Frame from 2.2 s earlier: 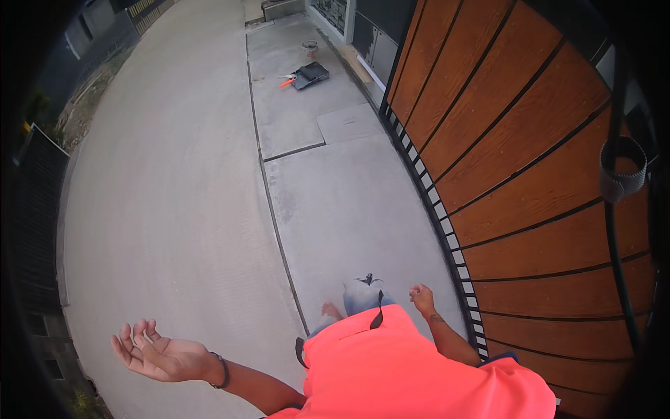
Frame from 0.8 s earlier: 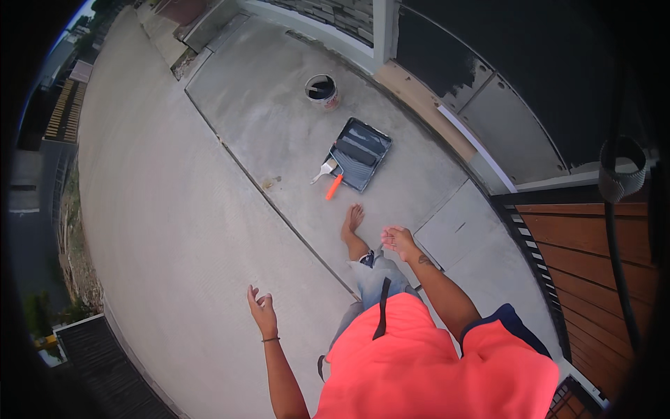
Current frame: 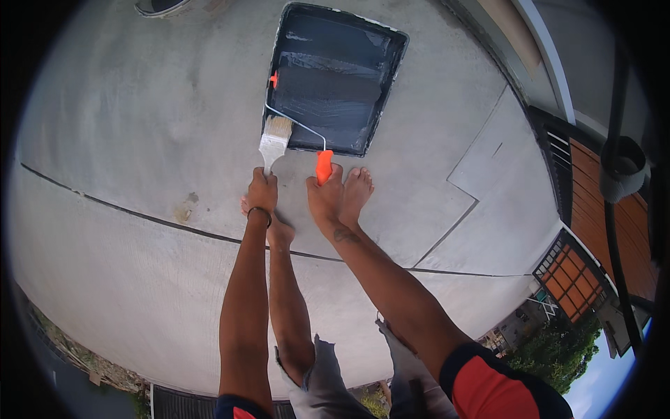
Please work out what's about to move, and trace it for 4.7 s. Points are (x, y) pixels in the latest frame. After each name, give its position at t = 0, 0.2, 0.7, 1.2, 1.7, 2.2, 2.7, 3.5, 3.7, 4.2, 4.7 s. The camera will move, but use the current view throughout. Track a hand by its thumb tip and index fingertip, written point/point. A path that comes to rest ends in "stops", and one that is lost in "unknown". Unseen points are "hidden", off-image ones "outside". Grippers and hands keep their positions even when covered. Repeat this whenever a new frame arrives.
paint roller with orange handle: (319, 120) (341, 123) (319, 157) (342, 69) (335, 137) (339, 96) (348, 102) (578, 172) (623, 220) (638, 170) (606, 106)
paintbrush with white handle: (273, 145) (255, 171) (220, 262) (241, 245) (234, 235) (240, 212) (271, 157) (286, 143) stops
left hand: (272, 175)/(262, 168) (261, 202)/(257, 203) (242, 283)/(241, 286) (263, 274)/(261, 275) (256, 266)/(256, 267) (253, 244)/(254, 244) (266, 186)/(255, 183) (202, 219)/(181, 197) (157, 215)/(139, 193) (328, 191)/(310, 170) (518, 50)/(518, 16)
right hand: (313, 177)/(330, 167) (330, 188)/(338, 181) (315, 187)/(307, 202) (335, 98)/(327, 113) (335, 165)/(329, 181) (327, 124)/(325, 141) (326, 140)/(329, 153) (481, 275)/(484, 247) (551, 278)/(543, 263) (607, 210)/(605, 206) (585, 129)/(583, 130)

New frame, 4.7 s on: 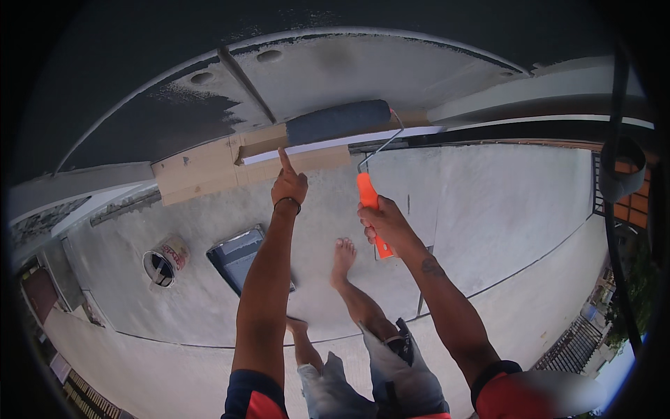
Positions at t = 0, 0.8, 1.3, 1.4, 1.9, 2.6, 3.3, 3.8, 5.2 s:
paint roller with orange handle: (359, 162) (338, 157) (346, 155) (351, 154) (357, 148) (334, 150) (333, 149) (327, 154) (311, 154)
left hand: (300, 177)/(278, 148) (299, 181)/(280, 149) (290, 282)/(269, 261) (287, 306)/(267, 287) (302, 321)/(283, 305) (291, 291)/(273, 273) (283, 177)/(266, 151) (286, 178)/(268, 152) (295, 354)/(272, 343)
right hand: (360, 213)/(363, 212) (332, 206)/(335, 207) (349, 201)/(344, 218) (355, 202)/(349, 220) (361, 208)/(355, 227) (335, 176)/(337, 194) (343, 167)/(343, 190) (341, 178)/(341, 196) (321, 178)/(322, 195)

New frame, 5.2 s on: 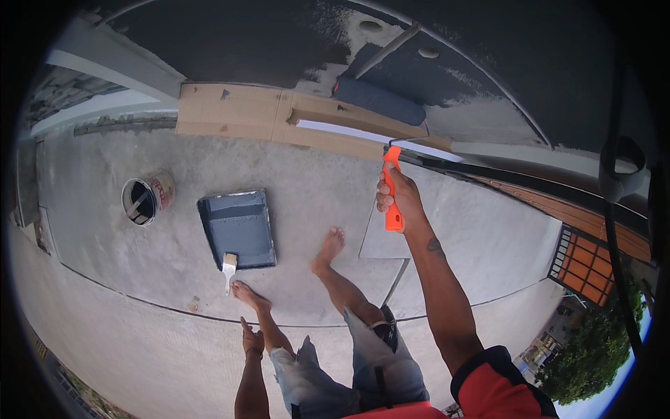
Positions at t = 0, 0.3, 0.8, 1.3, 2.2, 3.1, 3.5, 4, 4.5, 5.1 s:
paint roller with orange handle: (389, 138) (430, 138) (357, 136) (373, 128) (401, 121) (334, 125) (327, 120) (321, 119) (335, 123) (339, 118)
left hand: (259, 333)/(238, 316) (273, 324)/(251, 309) (268, 319)/(247, 306) (283, 327)/(262, 311) (257, 314)/(236, 298) (266, 318)/(245, 306) (268, 312)/(246, 297) (254, 308)/(234, 294) (250, 309)/(224, 294) (253, 313)/(228, 300)
right hand: (392, 161)/(384, 176) (430, 182)/(416, 199) (357, 157)/(353, 174) (373, 157)/(364, 175) (385, 175)/(370, 195) (334, 134)/(332, 149) (326, 133)/(327, 145) (316, 126)/(316, 138) (346, 143)/(340, 159) (351, 149)/(342, 169)

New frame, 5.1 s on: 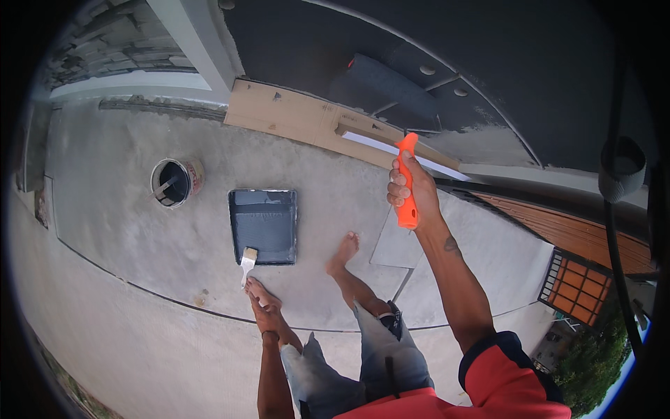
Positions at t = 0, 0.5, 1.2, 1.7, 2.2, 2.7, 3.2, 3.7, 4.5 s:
paint roller with orange handle: (403, 130) (419, 126) (382, 144) (410, 229) (487, 170) (426, 100) (489, 157) (460, 136) (503, 165)
left hand: (272, 306)/(249, 291) (261, 301)/(236, 289) (263, 308)/(237, 294) (233, 309)/(220, 286) (205, 310)/(190, 288) (163, 274)/(154, 240) (166, 282)/(156, 247) (164, 270)/(158, 232) (182, 270)/(184, 230)
right hand: (409, 152)/(400, 166) (412, 158)/(400, 172) (372, 169)/(371, 178) (373, 271)/(370, 270) (458, 176)/(452, 180) (381, 116)/(380, 125) (457, 163)/(452, 167) (418, 166)/(412, 171) (476, 164)/(468, 168)

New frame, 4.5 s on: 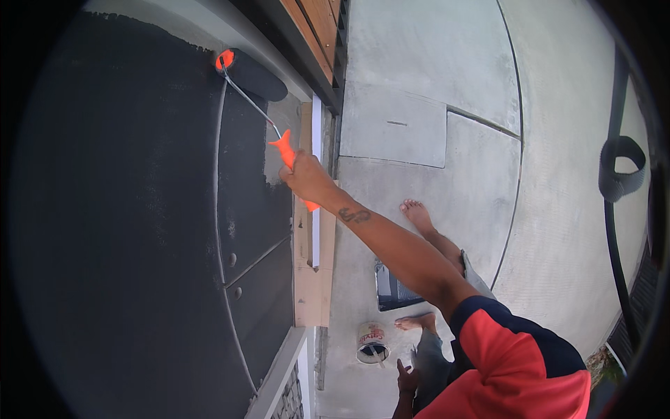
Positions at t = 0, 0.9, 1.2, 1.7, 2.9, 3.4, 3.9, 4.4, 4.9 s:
paint roller with orange handle: (268, 117) (323, 210) (314, 168) (309, 136) (289, 126) (276, 122) (273, 117) (262, 114) (275, 116)
left hand: (419, 369)/(396, 361) (422, 367)/(403, 359) (423, 357)/(402, 352) (429, 350)/(409, 346) (422, 347)/(398, 343) (423, 347)/(399, 344) (422, 346)/(398, 343) stops
right hand: (286, 176)/(297, 174) (382, 234)/(391, 218) (360, 192)/(369, 186) (337, 156)/(349, 153) (331, 143)/(341, 138) (329, 136)/(339, 132) (323, 126)/(333, 123) (322, 124)/(331, 125) (323, 130)/(331, 131)

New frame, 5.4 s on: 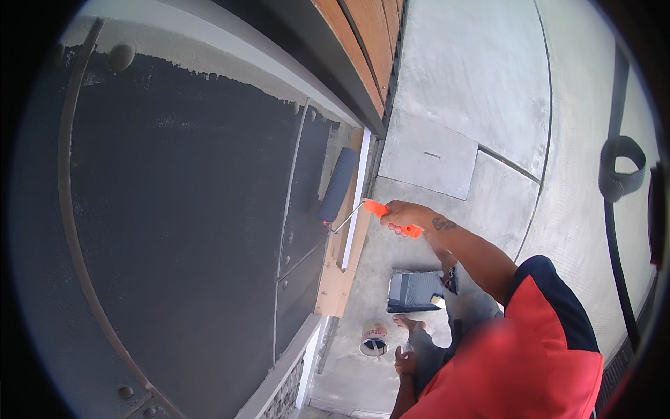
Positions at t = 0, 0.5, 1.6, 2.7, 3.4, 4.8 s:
paint roller with orange handle: (356, 201) (356, 168) (351, 169) (430, 305) (414, 294) (431, 291)
left hand: (411, 350)/(397, 346) (415, 358)/(405, 354) (416, 358)/(404, 351) (443, 361)/(427, 357) (476, 363)/(460, 363) (472, 362)/(459, 363)
right hand: (383, 226)/(387, 226) (373, 179)/(380, 179) (377, 186)/(385, 184) (461, 322)/(469, 311) (430, 303)/(438, 296) (445, 300)/(454, 296)

